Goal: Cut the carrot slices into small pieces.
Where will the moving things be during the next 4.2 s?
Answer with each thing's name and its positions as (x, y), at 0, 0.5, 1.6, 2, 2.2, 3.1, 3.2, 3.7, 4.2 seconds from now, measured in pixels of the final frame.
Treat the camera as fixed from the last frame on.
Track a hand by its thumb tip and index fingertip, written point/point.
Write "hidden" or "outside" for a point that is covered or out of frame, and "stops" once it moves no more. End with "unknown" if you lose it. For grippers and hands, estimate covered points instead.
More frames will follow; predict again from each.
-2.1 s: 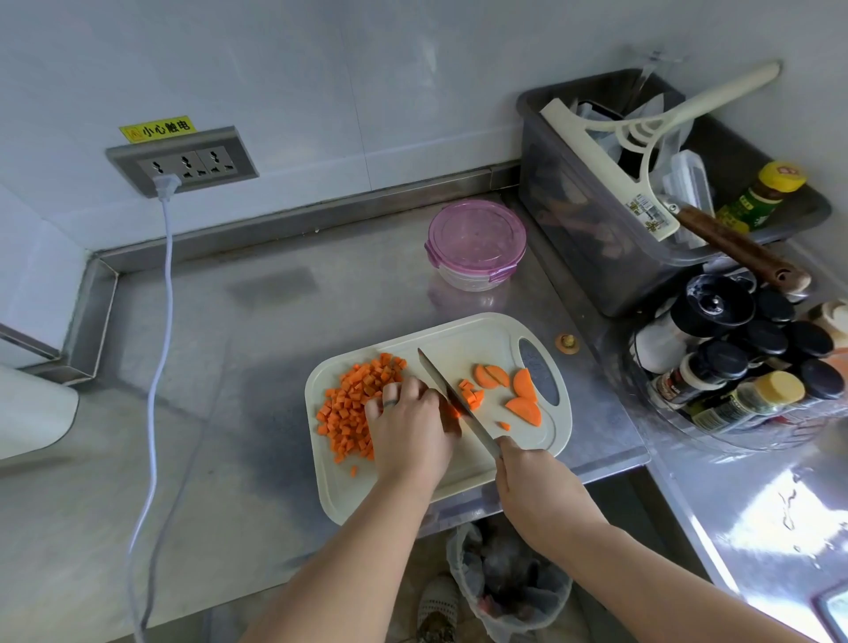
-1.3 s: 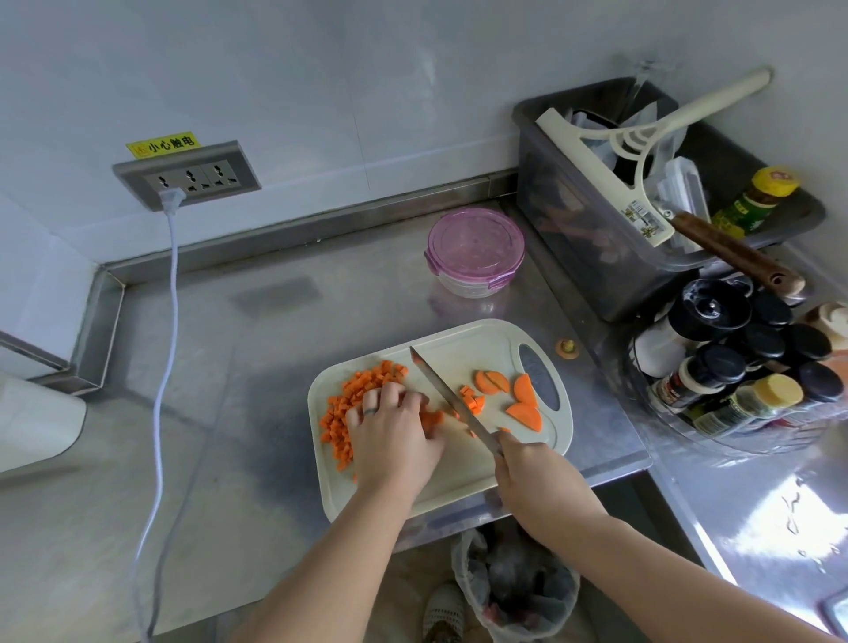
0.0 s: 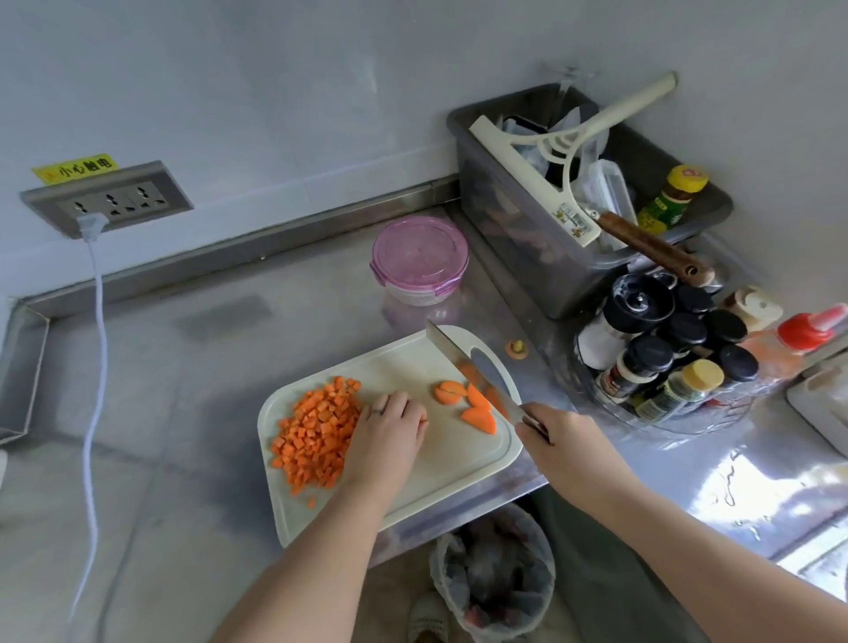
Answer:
kitchen knife: (490, 390) (498, 374) (531, 357) (535, 358) (530, 356) (467, 400) (463, 405) (460, 418) (451, 416)
large carrot slices: (478, 410) (478, 410) (491, 397) (500, 397) (502, 396) (433, 426) (429, 431) (422, 430) (430, 417)
left hand: (417, 431)/(410, 429) (410, 431)/(403, 425) (510, 399)/(500, 364) (496, 396)/(501, 388) (485, 396)/(506, 394) (436, 431)/(438, 382) (431, 436)/(436, 384) (419, 425)/(409, 403) (438, 419)/(414, 380)
right hand: (520, 418)/(517, 432) (527, 404)/(532, 430) (559, 391)/(574, 412) (561, 390)/(577, 414) (561, 393)/(574, 415) (498, 431)/(502, 453) (493, 433)/(498, 456) (487, 446)/(487, 461) (472, 448)/(462, 452)

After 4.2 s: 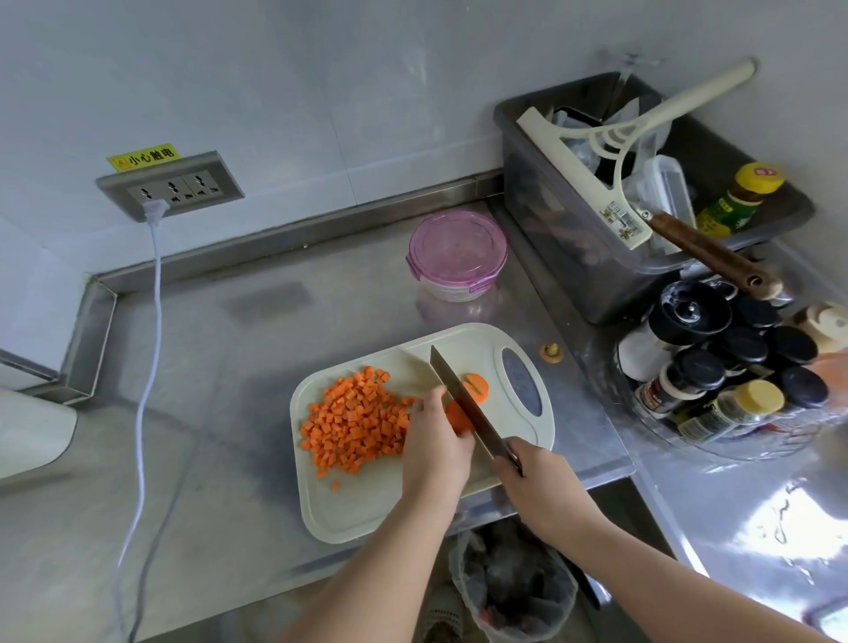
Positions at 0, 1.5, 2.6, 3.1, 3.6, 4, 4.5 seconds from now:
large carrot slices: (456, 415) (458, 409) (451, 406) (448, 410) (446, 410) (446, 410) (468, 429)
left hand: (464, 418)/(442, 377) (461, 407)/(456, 405) (450, 406)/(447, 400) (457, 406)/(448, 402) (451, 411)/(448, 404) (443, 411)/(442, 405) (372, 378)/(379, 352)
right hand: (497, 450)/(486, 454) (507, 451)/(492, 429) (493, 436)/(488, 432) (502, 462)/(492, 440) (499, 452)/(495, 449) (499, 456)/(485, 440) (504, 446)/(492, 433)

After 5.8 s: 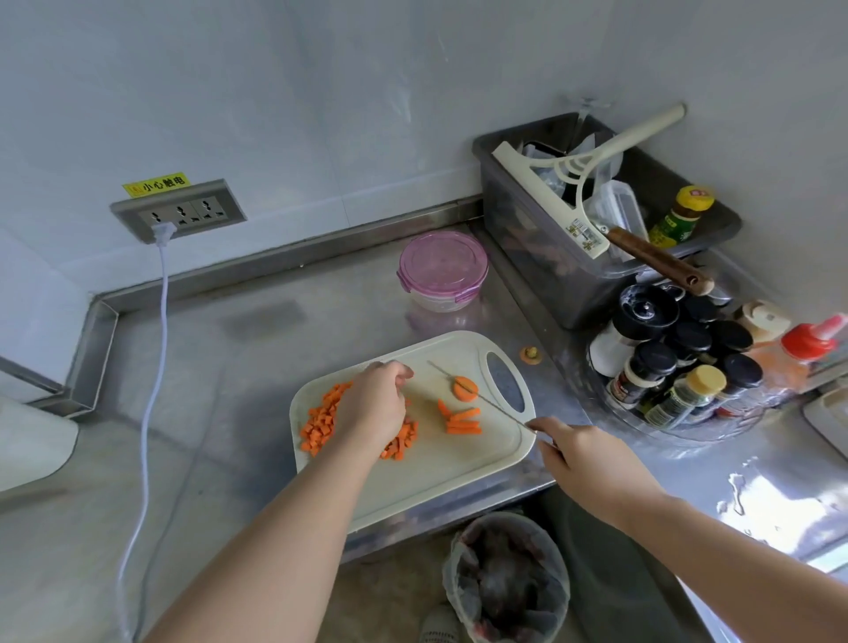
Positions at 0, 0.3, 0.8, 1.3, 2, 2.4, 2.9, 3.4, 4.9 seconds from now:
kitchen knife: (493, 404) (509, 390) (509, 387) (508, 388) (483, 411) (479, 416) stops
left hand: (387, 387)/(410, 370) (422, 401)/(446, 390) (443, 394)/(439, 383) (468, 430)/(467, 393) (467, 417)/(446, 393) (455, 406)/(451, 403) (461, 421)/(456, 414) (464, 426)/(444, 395) (450, 417)/(440, 385)
right hand: (539, 432)/(521, 412) (541, 420)/(530, 408) (537, 417)/(528, 407) (535, 416)/(526, 409) (513, 437)/(503, 433) (508, 442)/(498, 438) (507, 441)/(498, 434) (508, 443)/(500, 440) (495, 448)/(487, 441)

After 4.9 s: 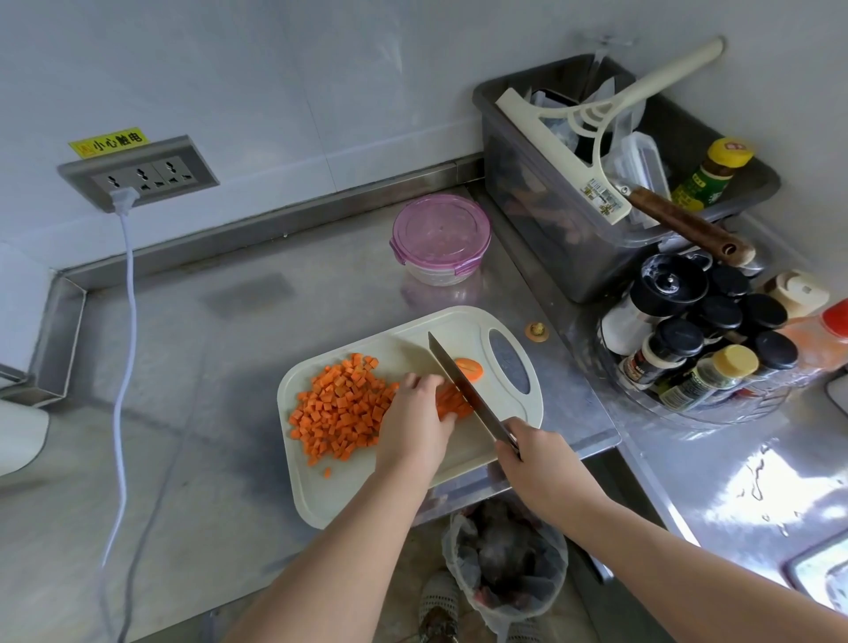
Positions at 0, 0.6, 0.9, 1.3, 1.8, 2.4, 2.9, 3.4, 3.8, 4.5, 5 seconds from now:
kitchen knife: (478, 402) (475, 401) (476, 399) (472, 397) (471, 407) (465, 393) (464, 410) (458, 405) (462, 403) (452, 414) (450, 397)
large carrot slices: (453, 400) (455, 401) (453, 402) (453, 401) (451, 404) (448, 405) (444, 410) (443, 408) (445, 408) (444, 403) (436, 406)
left hand: (450, 401)/(439, 366) (457, 403)/(440, 384) (459, 400)/(442, 383) (460, 406)/(435, 381) (454, 404)/(436, 392) (455, 403)/(439, 383) (452, 415)/(425, 395) (449, 411)/(426, 393) (447, 415)/(423, 401) (443, 416)/(421, 403) (427, 412)/(410, 394)
right hand: (499, 434)/(490, 425) (497, 431)/(493, 438) (499, 428)/(493, 431) (500, 430)/(494, 430) (501, 443)/(493, 436) (494, 426)/(490, 427) (496, 452)/(487, 443) (499, 456)/(484, 431) (488, 437)/(489, 439) (494, 471)/(480, 428) (479, 426)/(478, 437)

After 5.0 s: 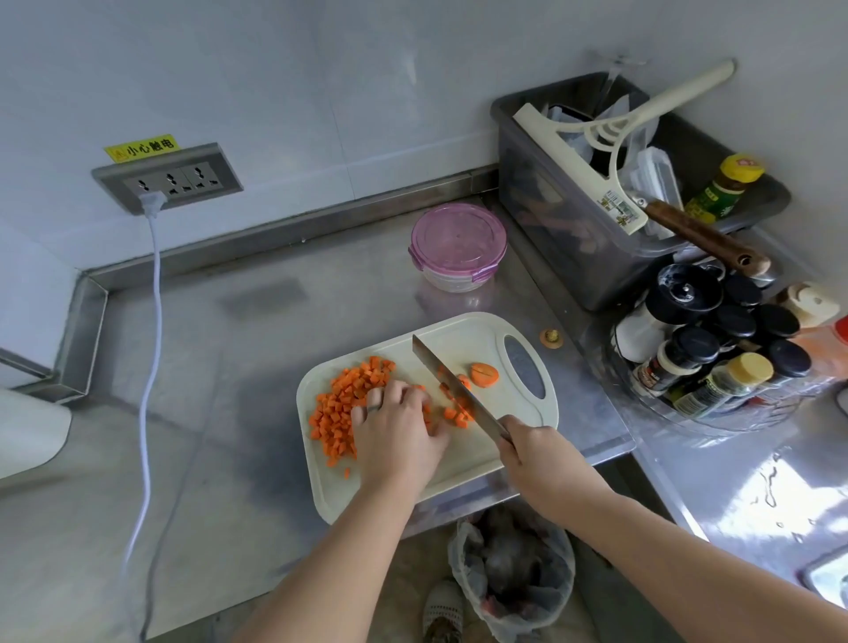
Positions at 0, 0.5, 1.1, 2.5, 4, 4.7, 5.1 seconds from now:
kitchen knife: (469, 399) (454, 427) (473, 393) (525, 370) (549, 366) (493, 388) (490, 382)
small oval carrot slices: (484, 375) (484, 375) (484, 375) (484, 375) (488, 387) (479, 392) (476, 386)
left hand: (445, 414)/(428, 396) (456, 393)/(467, 390) (375, 348)/(387, 331) (431, 406)/(437, 396) (485, 392)/(491, 388) (467, 388)/(466, 378) (473, 385)/(468, 376)
right hand: (498, 428)/(497, 439) (538, 464)/(515, 439) (518, 418)/(527, 440) (555, 400)/(567, 426) (571, 393)/(582, 424) (516, 421)/(508, 432) (511, 413)/(505, 420)

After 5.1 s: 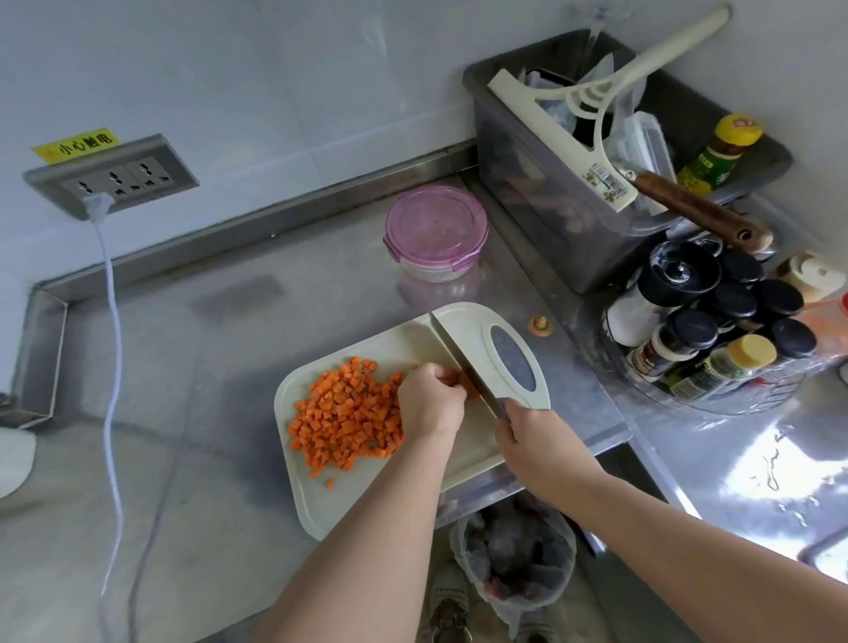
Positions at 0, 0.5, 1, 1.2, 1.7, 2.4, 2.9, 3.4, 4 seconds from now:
kitchen knife: (476, 379) (475, 383) (469, 381) (466, 379) (472, 376) (532, 356) (522, 360) (502, 373) (497, 375)
small oval carrot slices: (462, 383) (463, 384) (459, 383) (460, 379) (466, 384) (467, 386) (465, 386) (458, 392) (462, 401)
left hand: (459, 382)/(454, 373) (462, 382)/(461, 380) (459, 384)/(456, 380) (460, 380)/(454, 375) (442, 380)/(446, 374) (465, 370)/(471, 377) (463, 387)/(472, 375) (454, 381)/(453, 376) (454, 386)/(458, 381)
right hand: (500, 412)/(494, 418) (505, 416)/(497, 416) (512, 433)/(501, 410) (508, 430)/(493, 411) (503, 411)/(498, 415) (555, 391)/(565, 417) (547, 397)/(557, 419) (533, 411)/(542, 428) (529, 412)/(538, 435)

